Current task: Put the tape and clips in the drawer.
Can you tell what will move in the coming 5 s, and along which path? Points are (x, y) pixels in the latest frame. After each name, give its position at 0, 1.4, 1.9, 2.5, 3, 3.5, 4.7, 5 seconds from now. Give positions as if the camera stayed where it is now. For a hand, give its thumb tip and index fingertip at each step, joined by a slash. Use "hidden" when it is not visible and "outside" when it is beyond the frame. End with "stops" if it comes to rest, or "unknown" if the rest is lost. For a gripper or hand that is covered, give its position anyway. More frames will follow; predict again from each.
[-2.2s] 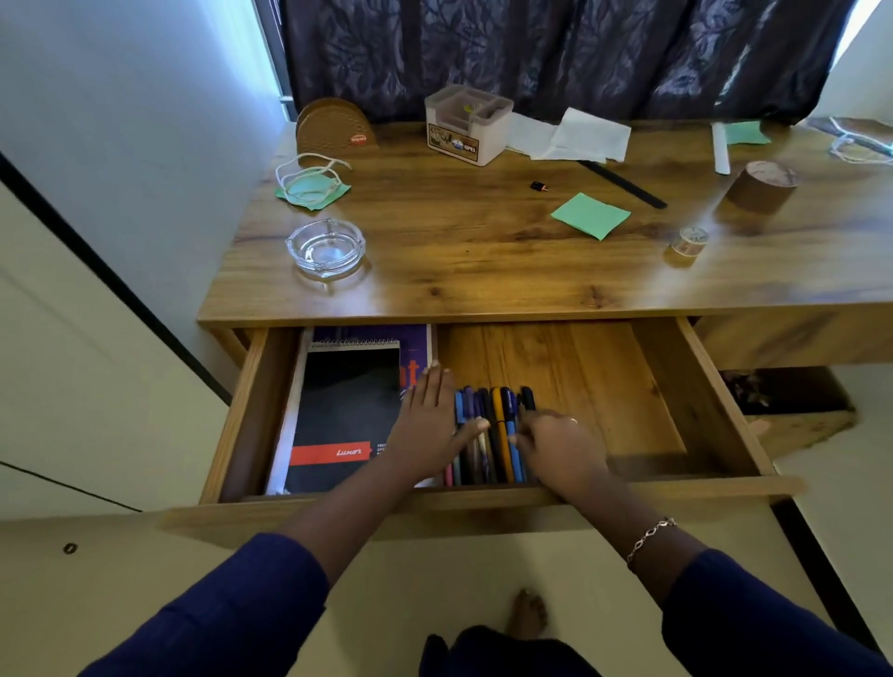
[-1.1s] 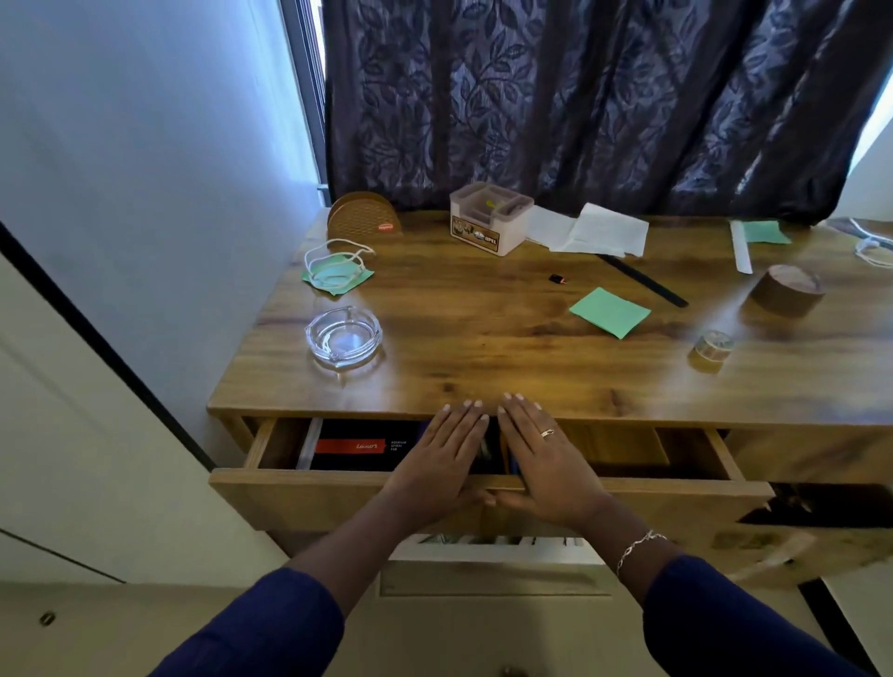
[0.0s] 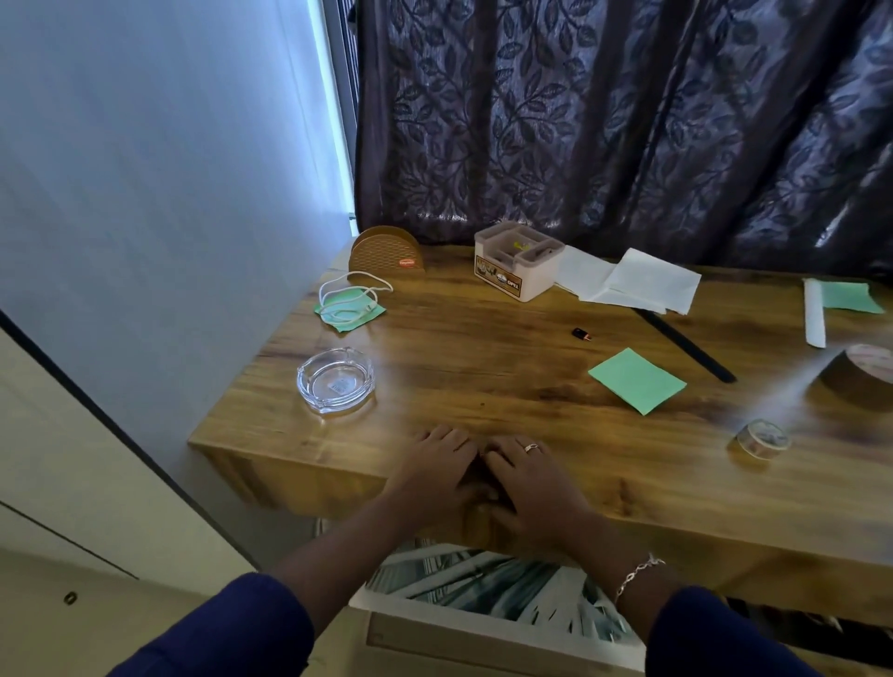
small clear tape roll: (762, 441) (762, 441) (762, 441) (762, 441) (752, 440) (743, 438) (564, 452) (564, 452)
left hand: (493, 485)/(468, 464) (543, 371)/(529, 341) (510, 375)/(498, 368) (496, 407)/(491, 385) (572, 429)/(555, 383) (574, 427)/(550, 391) (673, 396)/(653, 360) (773, 342)/(753, 340)
right hand: (480, 510)/(482, 464) (575, 340)/(559, 326) (541, 407)/(510, 385) (521, 452)/(493, 428) (727, 434)/(735, 397) (737, 436)/(732, 417) (707, 408)/(706, 398) (839, 397)/(861, 368)

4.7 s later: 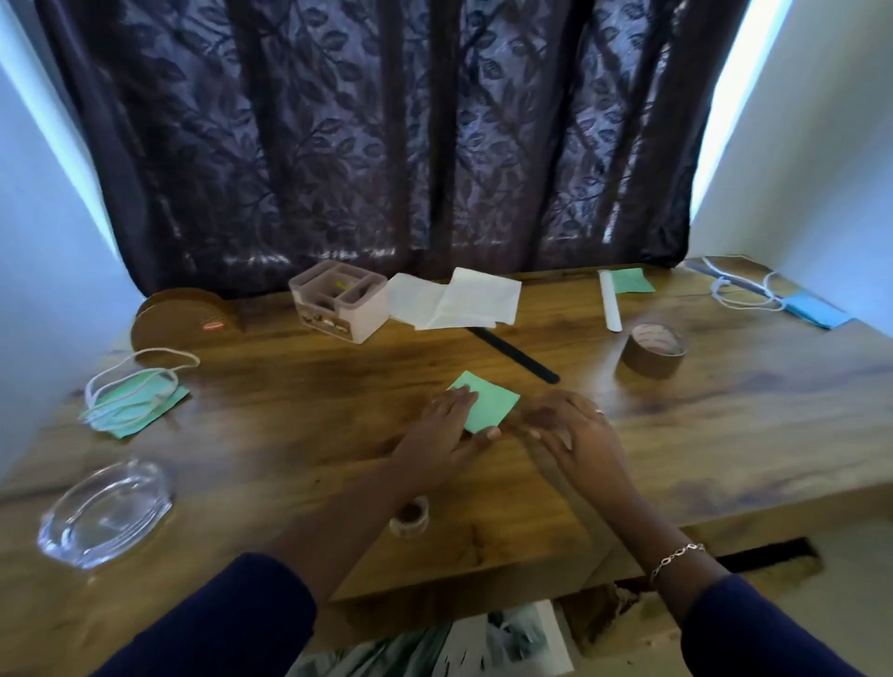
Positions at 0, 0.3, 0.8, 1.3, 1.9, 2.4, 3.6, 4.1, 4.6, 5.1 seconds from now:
wooden desk drawer: (377, 614) (377, 614) (377, 614) (377, 614) (377, 614) (377, 614) (346, 611) (354, 642) outside outside
large brown tape roll: (653, 350) (653, 350) (647, 346) (644, 353) (609, 363) (482, 472) (471, 482) stops
left hand: (498, 424)/(480, 386) (570, 349)/(560, 345) (598, 372)/(578, 341) (565, 396)/(549, 354) (493, 416)/(469, 374) (402, 438)/(387, 411) (293, 672)/(296, 654) outside outside outside
right hand: (530, 427)/(531, 413) (631, 382)/(641, 352) (629, 353)/(673, 315) (642, 362)/(670, 331) (629, 385)/(627, 376) (492, 497)/(492, 481) (424, 636)/(427, 615) outside/(432, 664) outside outside

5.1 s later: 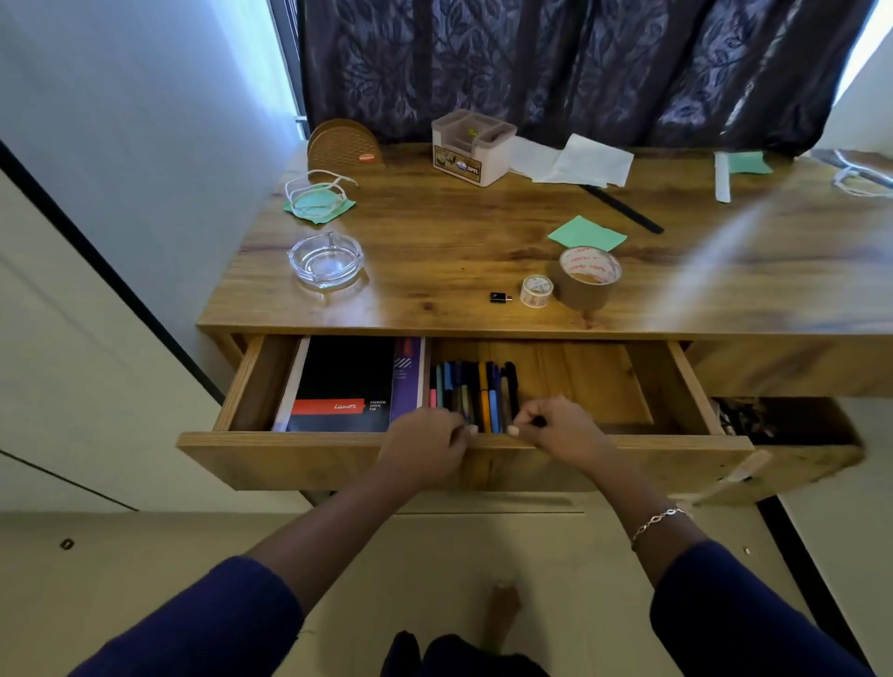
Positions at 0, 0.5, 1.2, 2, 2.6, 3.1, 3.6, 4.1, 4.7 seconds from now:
wooden desk drawer: (474, 458) (464, 550) (494, 565) stops
small clear tape roll: (536, 290) (536, 290) (536, 290) (536, 290) (536, 290) (536, 290) (536, 290) (537, 288) (604, 363)
large brown tape roll: (586, 278) (586, 278) (586, 278) (590, 272) (600, 469) (578, 501) (590, 498) stops
left hand: (475, 416)/(465, 426) (478, 516)/(469, 521) (561, 354)/(538, 322) (582, 249)/(574, 269) (562, 409)/(562, 458) (545, 433)/(544, 480) (536, 342)/(542, 357) (544, 255)/(554, 290) (572, 309)/(582, 354)
right hand: (505, 428)/(509, 434) (510, 523)/(518, 525) (589, 367)/(583, 364) (583, 293)/(581, 240) (597, 510)/(569, 430) (573, 541)/(545, 459) (577, 402)/(566, 359) (531, 294)/(523, 266) (591, 374)/(577, 344)

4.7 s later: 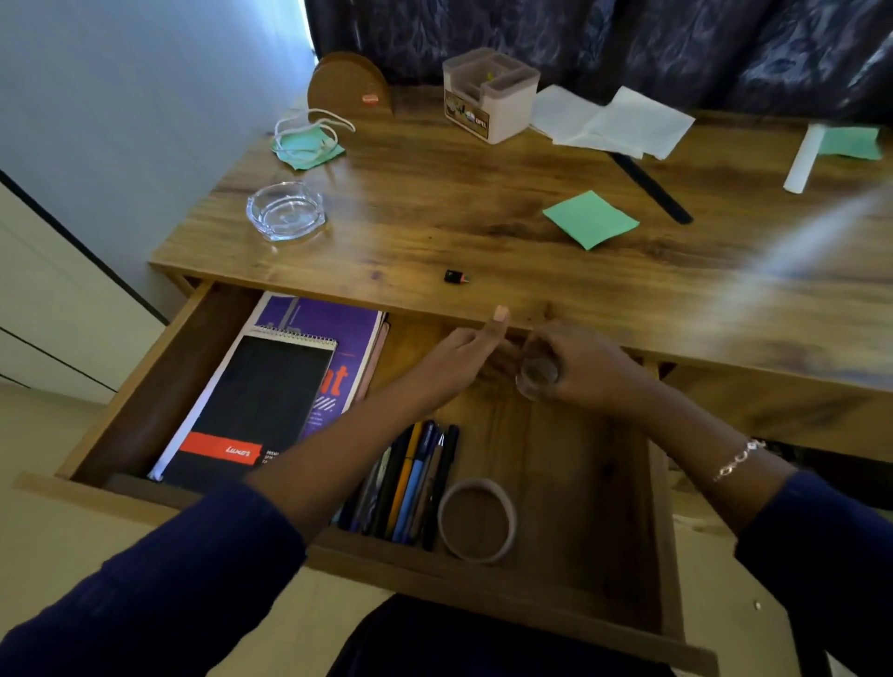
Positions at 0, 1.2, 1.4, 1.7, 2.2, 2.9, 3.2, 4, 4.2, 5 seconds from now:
wooden desk drawer: (356, 561) (356, 561) (356, 561) (356, 561) (356, 561) (356, 561) (356, 561) (371, 558) (378, 535) (421, 394)
small black clip: (455, 276) (455, 276) (455, 276) (455, 276) (470, 345) (495, 456) (492, 470) (490, 484) (490, 484) hidden
small clear tape roll: (537, 374) (559, 557) stops
left hand: (502, 306)/(519, 359) (536, 433)/(511, 464) (491, 373)/(488, 388) (448, 268)/(454, 296) (463, 325)/(427, 275) (462, 425)/(443, 369) (461, 445)/(443, 387) (403, 459)/(389, 416) (407, 434)/(394, 401) (446, 371)/(425, 302)
right hand: (520, 384)/(517, 346) (552, 536)/(530, 497) (530, 455)/(520, 434) (479, 313)/(472, 297) (457, 275)/(443, 276) (496, 454)/(475, 440) (496, 466)/(475, 457) (374, 570)/(385, 527) (391, 551)/(395, 498) (435, 381)/(463, 299)

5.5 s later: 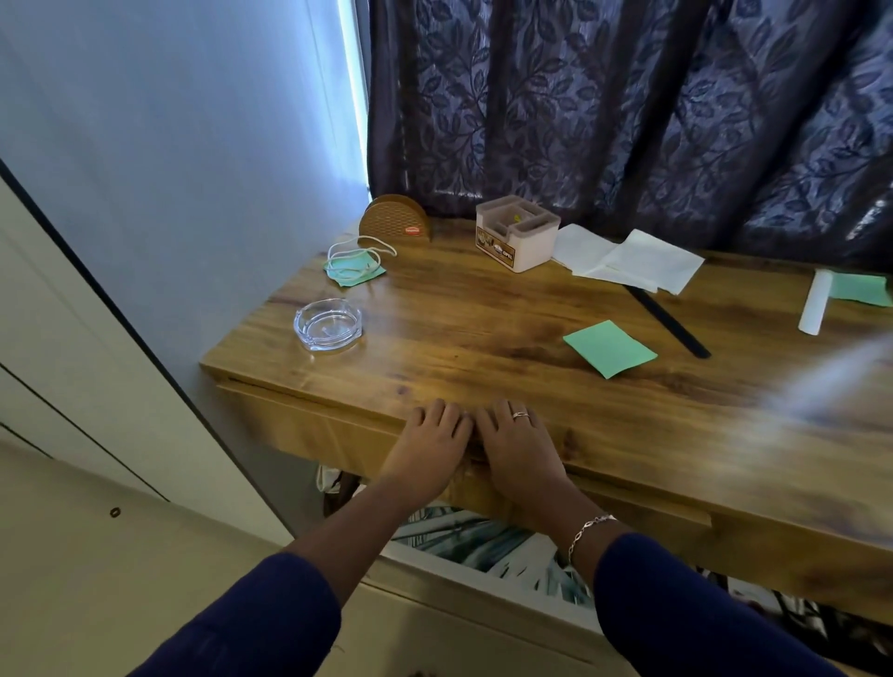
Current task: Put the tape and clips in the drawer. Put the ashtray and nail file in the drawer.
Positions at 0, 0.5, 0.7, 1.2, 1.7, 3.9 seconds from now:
glass ashtray: (328, 325) (328, 325) (328, 325) (328, 325) (329, 318) (870, 381)
left hand: (445, 462)/(452, 423) (457, 451)/(464, 418) (458, 468)/(460, 423) (472, 424)/(456, 385) (361, 308)/(349, 305) (835, 323)/(785, 350)
right hand: (474, 442)/(475, 401) (477, 440)/(481, 407) (482, 440)/(480, 408) (499, 414)/(498, 399) (443, 337)/(439, 331) outside

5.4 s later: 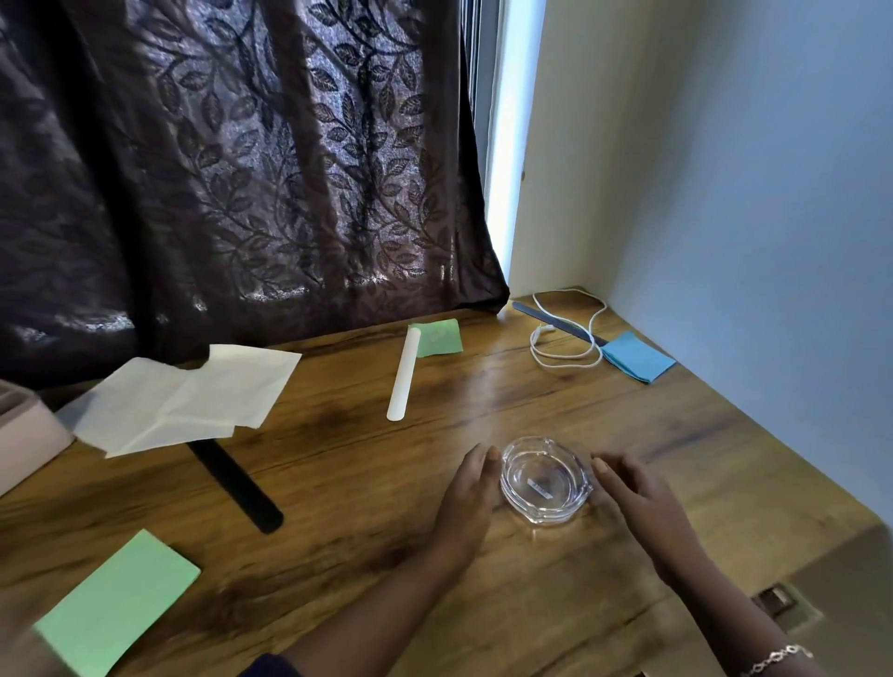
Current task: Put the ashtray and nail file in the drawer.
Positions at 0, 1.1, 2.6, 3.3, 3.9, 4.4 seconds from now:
white nail file: (403, 373) (403, 368) (606, 437) (591, 449) (563, 437) (563, 437)
left hand: (496, 451)/(489, 437) (362, 462)/(335, 432) (490, 475)/(465, 434) (451, 488)/(417, 450) (218, 473)/(234, 474) (214, 477)/(255, 479)
right hand: (590, 464)/(580, 457) (395, 402)/(407, 395) (685, 477)/(681, 485) (612, 477)/(608, 485) (294, 475)/(290, 483) (262, 500)/(273, 499)

